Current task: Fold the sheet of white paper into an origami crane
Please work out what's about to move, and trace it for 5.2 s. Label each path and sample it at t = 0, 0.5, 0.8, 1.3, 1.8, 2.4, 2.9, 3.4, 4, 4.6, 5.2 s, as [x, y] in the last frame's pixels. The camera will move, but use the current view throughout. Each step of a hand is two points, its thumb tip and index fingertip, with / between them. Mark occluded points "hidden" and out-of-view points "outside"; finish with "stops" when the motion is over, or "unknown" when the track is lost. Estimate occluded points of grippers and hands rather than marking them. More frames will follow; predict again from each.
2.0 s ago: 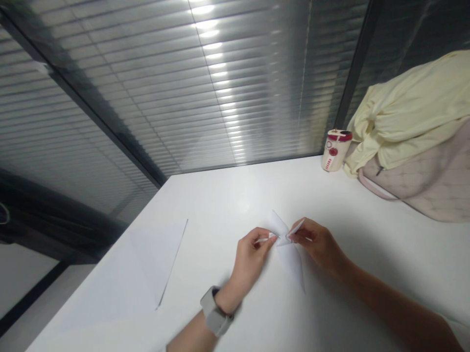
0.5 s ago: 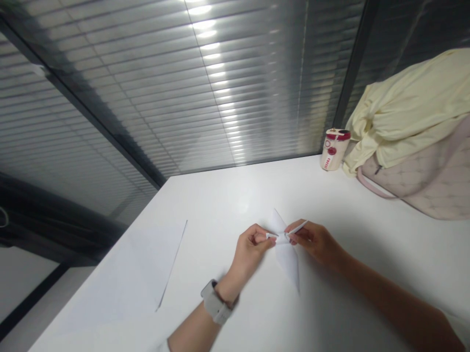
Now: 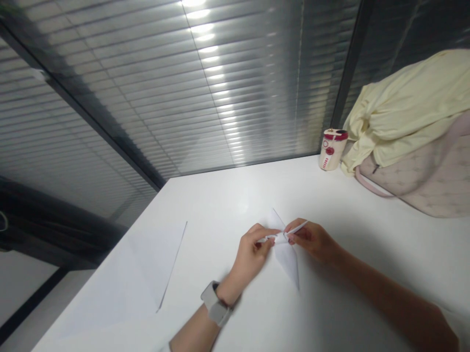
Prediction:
white paper origami crane: [282, 241] [283, 242] [282, 241] [279, 248] [278, 249] [278, 249] [278, 247] [281, 249] [286, 257] stops
left hand: [274, 239]/[283, 235] [268, 243]/[287, 235] [268, 242]/[286, 236] [275, 240]/[275, 240] [275, 241]/[274, 241] [273, 240]/[274, 241] [273, 239]/[272, 240] [274, 242]/[266, 240] [283, 247]/[280, 250] [285, 247]/[282, 253] [281, 247]/[279, 249]
right hand: [288, 236]/[287, 235] [288, 236]/[286, 235] [289, 238]/[289, 240] [291, 255]/[283, 261] [290, 254]/[278, 255] [290, 253]/[281, 251] [290, 252]/[278, 245] [292, 248]/[282, 246] [282, 244]/[287, 246] stops

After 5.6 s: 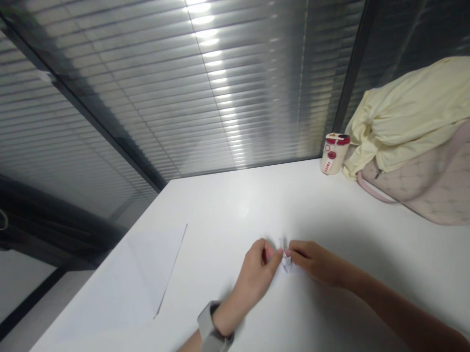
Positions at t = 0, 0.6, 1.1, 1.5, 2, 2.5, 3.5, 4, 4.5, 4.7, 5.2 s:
white paper origami crane: [286, 259] [285, 258] [282, 254] [282, 255] [274, 236] [279, 231] [283, 230] [278, 235] [285, 239] [286, 241] [276, 244]
left hand: [282, 249]/[274, 259] [287, 259]/[284, 277] [272, 250]/[268, 256] [269, 266]/[257, 264] [268, 245]/[260, 234] [278, 271]/[272, 253] [277, 250]/[265, 227] [281, 248]/[261, 238] [281, 253]/[278, 247] [276, 250]/[280, 251] [268, 248]/[269, 258]
right hand: [287, 252]/[299, 264] [288, 254]/[297, 267] [292, 246]/[297, 258] [303, 255]/[308, 248] [297, 248]/[292, 234] [305, 256]/[292, 229] [291, 237]/[293, 235] [284, 244]/[290, 237] [287, 246]/[296, 250] [285, 251]/[291, 253] [293, 245]/[288, 241]

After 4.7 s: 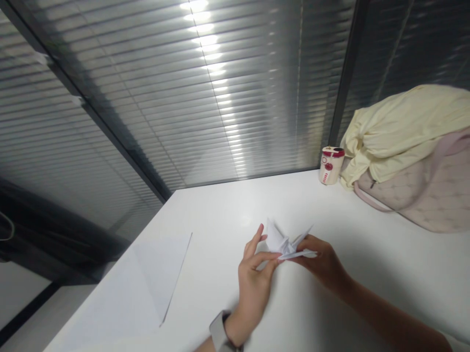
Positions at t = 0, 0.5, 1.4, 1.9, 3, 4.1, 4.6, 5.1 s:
white paper origami crane: [288, 247] [279, 250] [287, 249] [283, 238] [261, 214] [325, 208] [332, 210] [332, 210]
left hand: [279, 256]/[283, 257] [271, 253]/[272, 263] [283, 259]/[281, 259] [282, 256]/[278, 241] [243, 209]/[240, 209] [305, 197]/[304, 199] [270, 194]/[261, 211] [175, 348]/outside
right hand: [287, 257]/[293, 259] [295, 250]/[290, 247] [289, 253]/[290, 260] [292, 245]/[291, 236] [275, 204]/[271, 205] [348, 201]/[351, 198] [389, 203]/[401, 206] [356, 343]/outside

